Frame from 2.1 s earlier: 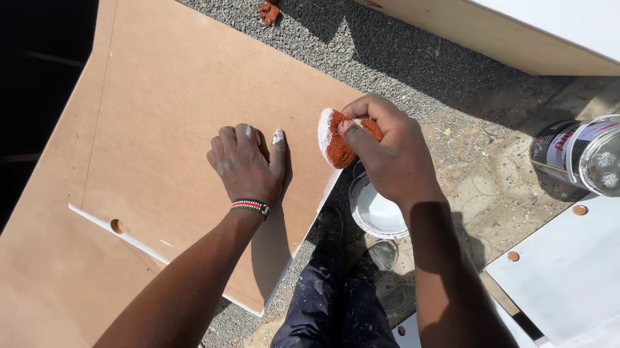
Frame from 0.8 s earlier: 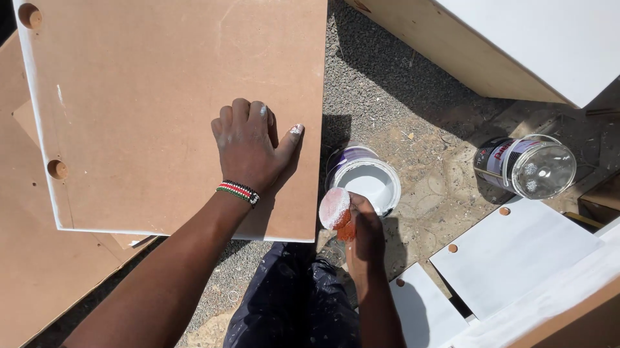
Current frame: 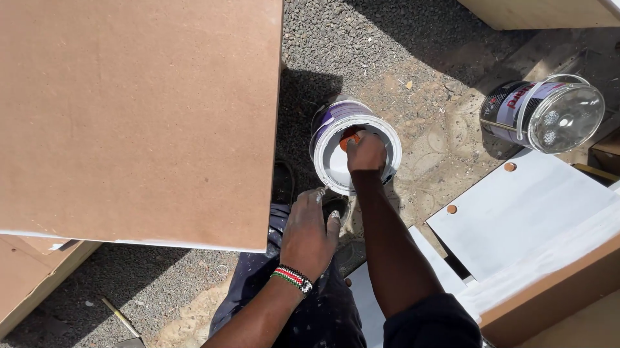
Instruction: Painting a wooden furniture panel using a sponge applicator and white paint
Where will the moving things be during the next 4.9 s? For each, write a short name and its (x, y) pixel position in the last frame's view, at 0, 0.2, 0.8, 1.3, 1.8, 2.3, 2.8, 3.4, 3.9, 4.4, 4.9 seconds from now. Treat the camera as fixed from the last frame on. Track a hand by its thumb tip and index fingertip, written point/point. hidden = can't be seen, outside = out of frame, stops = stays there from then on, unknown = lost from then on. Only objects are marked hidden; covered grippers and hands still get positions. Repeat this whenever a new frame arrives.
orange sponge applicator: (350, 142) (347, 142) (335, 161) (338, 163) (365, 170) (283, 210) (264, 294) (282, 57) (282, 67) (279, 96) (281, 240)
wooden panel with white edges and two hinge holes: (126, 106) (126, 106) (126, 106) (126, 106) (126, 106) (134, 66) (151, 55) (138, 20) (137, 9) (145, 10) outside
left hand: (336, 219)/(320, 194) (325, 208)/(308, 186) (308, 181)/(309, 171) (305, 181)/(305, 169) (334, 236)/(338, 227) (201, 30)/outside (187, 29)/outside (207, 51)/outside (215, 51)/outside (207, 46)/outside (209, 44)/outside
right hand: (351, 142)/(358, 137) (348, 141)/(357, 136) (340, 156)/(339, 153) (348, 160)/(338, 152) (382, 172)/(366, 154) (295, 216)/(289, 209) (266, 288)/(261, 282) (285, 90)/(288, 82) (286, 88)/(290, 85) (285, 100)/(290, 97) (284, 242)/(285, 234)

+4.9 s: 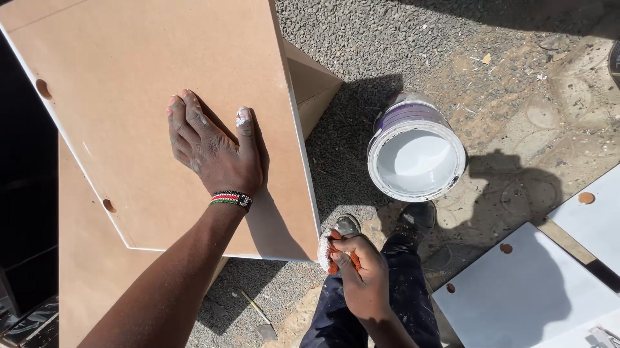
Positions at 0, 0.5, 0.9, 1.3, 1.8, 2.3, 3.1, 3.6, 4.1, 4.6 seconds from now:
orange sponge applicator: (331, 251) (308, 252) (325, 217) (314, 142) (340, 183) (327, 215) (311, 156) (339, 275) (325, 77) (341, 159)
wooden panel with white edges and two hinge holes: (172, 111) (147, 114) (180, 139) (190, 121) (190, 122) (197, 121) (186, 120) (183, 116) (174, 112) (168, 131)
left hand: (243, 110)/(181, 92) (246, 109)/(179, 89) (237, 109)/(181, 89) (236, 110)/(180, 90) (234, 111)/(178, 91) (231, 107)/(177, 87) (229, 113)/(175, 93) (236, 114)/(181, 92) stops
right hand: (335, 252)/(334, 246) (315, 272)/(300, 263) (329, 217)/(333, 212) (318, 143)/(319, 138) (355, 175)/(340, 168) (327, 193)/(319, 199) (311, 135)/(306, 143) (342, 281)/(343, 272) (328, 72)/(329, 66) (351, 150)/(336, 164)

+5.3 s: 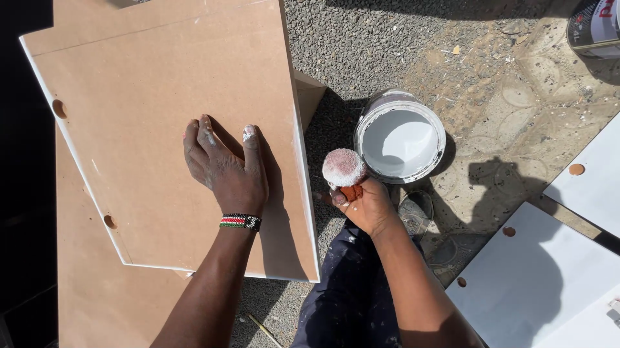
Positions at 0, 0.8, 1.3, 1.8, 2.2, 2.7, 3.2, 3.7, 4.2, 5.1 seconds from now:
orange sponge applicator: (345, 172) (332, 267) (312, 159) (383, 176) (390, 129) (386, 137) (373, 150) (381, 143) (363, 176) (321, 206)
wooden panel with white edges and two hinge holes: (176, 135) (222, 128) (209, 125) (202, 142) (202, 142) (202, 142) (202, 142) (202, 142) (202, 142) (204, 97)
left hand: (251, 130)/(199, 117) (262, 89)/(211, 63) (265, 94)/(211, 66) (266, 99)/(234, 83) (375, 192)/(359, 176) (365, 181)/(352, 175) (351, 170)/(367, 162) (356, 183)/(361, 178) (217, 78)/(227, 89) (221, 67)/(159, 57)
right hand: (350, 168)/(338, 167) (330, 254)/(319, 259) (313, 150)/(319, 153) (382, 184)/(391, 168) (390, 136)/(398, 122) (393, 129)/(396, 129) (380, 144)/(379, 146) (393, 141)/(387, 143) (380, 168)/(364, 154) (328, 208)/(327, 200)

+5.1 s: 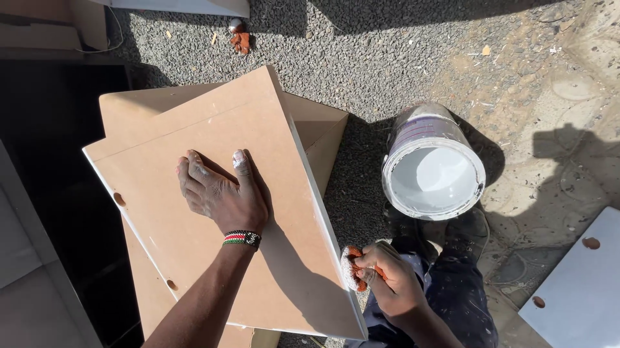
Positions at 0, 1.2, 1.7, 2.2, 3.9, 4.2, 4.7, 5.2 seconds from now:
orange sponge applicator: (355, 269) (306, 139) (330, 275) hidden (296, 30) (335, 211) (319, 88) (365, 210)
wooden panel with white edges and two hinge holes: (228, 201) (206, 203) (178, 211) (188, 215) (226, 202) (230, 192) (235, 203) (228, 199)
left hand: (240, 157)/(189, 157) (263, 164)/(193, 159) (259, 159)/(193, 158) (257, 159)/(193, 157) (257, 165)/(198, 151) stops
right hand: (362, 269)/(360, 262) (312, 138)/(319, 135) (346, 295)/(319, 279) unknown

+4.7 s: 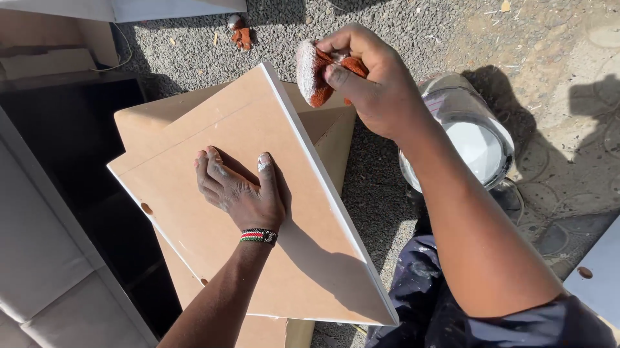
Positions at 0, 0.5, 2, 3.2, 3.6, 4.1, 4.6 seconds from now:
orange sponge applicator: (319, 72) (383, 196) (415, 327) (313, 37) (320, 115) (366, 218) (413, 309)
left hand: (264, 158)/(208, 150) (266, 159)/(208, 151) (272, 159)/(223, 145) (286, 162)/(221, 149) (281, 158)/(218, 147) (254, 158)/(213, 155) (245, 159)/(213, 158)
right hand: (328, 73)/(325, 57) (394, 194)/(379, 185) (412, 324)/(411, 322) (318, 9)/(316, 19) (310, 93)/(304, 108) (361, 197)/(359, 209) (407, 289)/(412, 299)

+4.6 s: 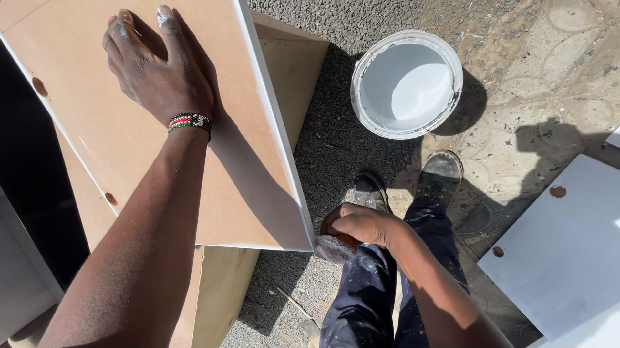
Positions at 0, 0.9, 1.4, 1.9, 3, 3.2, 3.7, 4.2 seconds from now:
orange sponge applicator: (335, 246) (343, 183) (312, 136) (334, 224) (315, 129) (307, 135) (317, 133) (307, 198)
wooden panel with white edges and two hinge holes: (160, 102) (162, 118) (166, 109) (166, 102) (136, 120) (127, 119) (127, 120) (134, 115)
left hand: (164, 20)/(125, 15) (236, 105)/(190, 87) (237, 106)/(193, 88) (235, 105)/(191, 88) (211, 106)/(172, 89) (199, 106)/(164, 90) (201, 104)/(172, 92) (191, 55)/(156, 58)
right hand: (333, 225)/(337, 237) (349, 169)/(331, 168) (314, 114)/(309, 125) (330, 205)/(322, 220) (320, 122)/(303, 125) (313, 128)/(296, 131) (323, 126)/(310, 123) (299, 180)/(299, 177)

